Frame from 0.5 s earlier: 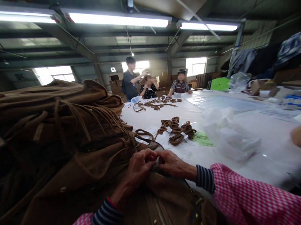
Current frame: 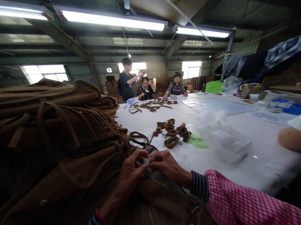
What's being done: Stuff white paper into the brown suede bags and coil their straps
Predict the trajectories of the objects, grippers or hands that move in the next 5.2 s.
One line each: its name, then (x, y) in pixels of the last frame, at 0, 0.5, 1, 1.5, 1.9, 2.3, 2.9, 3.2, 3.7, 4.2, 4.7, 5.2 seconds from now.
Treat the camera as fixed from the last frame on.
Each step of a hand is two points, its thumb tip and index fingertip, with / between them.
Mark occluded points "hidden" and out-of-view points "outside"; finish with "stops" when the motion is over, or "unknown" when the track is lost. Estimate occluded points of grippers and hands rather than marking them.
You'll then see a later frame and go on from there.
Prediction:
brown suede bag with grey lining: (136, 201) (133, 208) (140, 213) (138, 193) (138, 193) (139, 199) (138, 204) (140, 205) (141, 206) stops
coiled brown strap with white band: (178, 137) (178, 137) (178, 137) (178, 137) (174, 137) (175, 131) (179, 131) (181, 153) (187, 161) (187, 161) (185, 161) (186, 167)
left hand: (151, 165)/(152, 159) (153, 167)/(154, 170) (151, 165)/(151, 168) (153, 165)/(151, 169) (153, 166)/(151, 170) (153, 167)/(152, 172) (152, 167)/(152, 170) (153, 167)/(152, 171) (152, 168)/(151, 172) (152, 170)/(152, 172) stops
right hand: (148, 166)/(151, 168) (150, 167)/(152, 167) (165, 151)/(165, 149) (201, 137)/(200, 140) (181, 141)/(172, 140) (183, 132)/(179, 131) (181, 131)/(178, 122) (178, 152)/(175, 154) (179, 147)/(178, 146) (170, 143)/(172, 145) (171, 148)/(172, 148) (166, 151)/(167, 149)

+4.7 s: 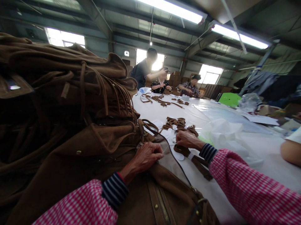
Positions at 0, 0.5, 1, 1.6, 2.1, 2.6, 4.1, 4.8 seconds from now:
coiled brown strap with white band: (193, 157) (196, 162) (191, 163) (186, 165) (186, 165) (189, 166) (193, 166) (190, 165)
right hand: (180, 143)/(181, 143) (178, 143)/(179, 142) (174, 143)/(172, 143) (167, 146)/(168, 147) (174, 149)/(171, 148) (170, 152)/(171, 152) (177, 154)/(173, 153) (169, 143)/(173, 146)

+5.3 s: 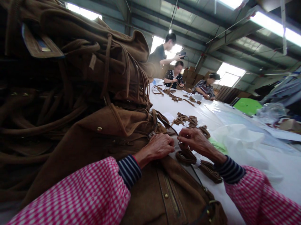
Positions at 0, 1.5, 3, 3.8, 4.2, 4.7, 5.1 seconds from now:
brown suede bag with grey lining: (159, 175) (155, 171) (139, 140) (153, 172) (154, 172) (159, 164) (156, 167)
coiled brown strap with white band: (198, 162) (189, 156) (191, 156) (192, 159) (194, 160) (202, 159) (202, 159)
left hand: (173, 149)/(172, 152) (173, 142)/(174, 139) (175, 136)/(170, 140) (174, 135)/(171, 138) (174, 136)/(171, 139) (178, 137)/(172, 140) (177, 139)/(172, 142)
right hand: (179, 138)/(181, 142) (180, 132)/(180, 133) (175, 134)/(171, 140) (175, 134)/(172, 139) (174, 135)/(172, 139) (176, 135)/(176, 139) (178, 136)/(178, 140)

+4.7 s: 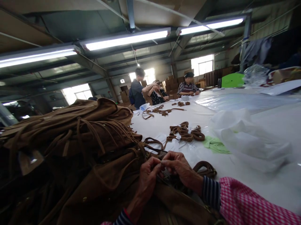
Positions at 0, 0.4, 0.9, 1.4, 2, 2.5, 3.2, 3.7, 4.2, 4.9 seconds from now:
brown suede bag with grey lining: (155, 203) (154, 209) (154, 209) (163, 215) (169, 216) (161, 196) (153, 178) (153, 179) (159, 192) (167, 203)
left hand: (164, 163)/(162, 168) (165, 165)/(164, 169) (163, 169)/(163, 174) (165, 191)/(174, 181) (161, 176)/(173, 182) (164, 166)/(175, 171) (153, 132)/(150, 141) (149, 128)/(146, 133) (148, 131)/(146, 132) (214, 220)/(212, 193)
right hand: (162, 162)/(165, 164) (162, 162)/(166, 165) (163, 167)/(166, 169) (198, 172)/(184, 164) (178, 169)/(174, 168) (168, 185)/(173, 177) (166, 140)/(161, 139) (155, 135)/(157, 138) (196, 173)/(206, 177) (224, 202)/(217, 197)

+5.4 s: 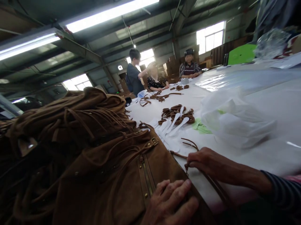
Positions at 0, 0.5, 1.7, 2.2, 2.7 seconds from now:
brown suede bag with grey lining: (134, 178) (130, 180) hidden hidden (118, 180)
right hand: (189, 163)/(191, 170) (180, 152)/(180, 157) (175, 152)/(172, 155) unknown

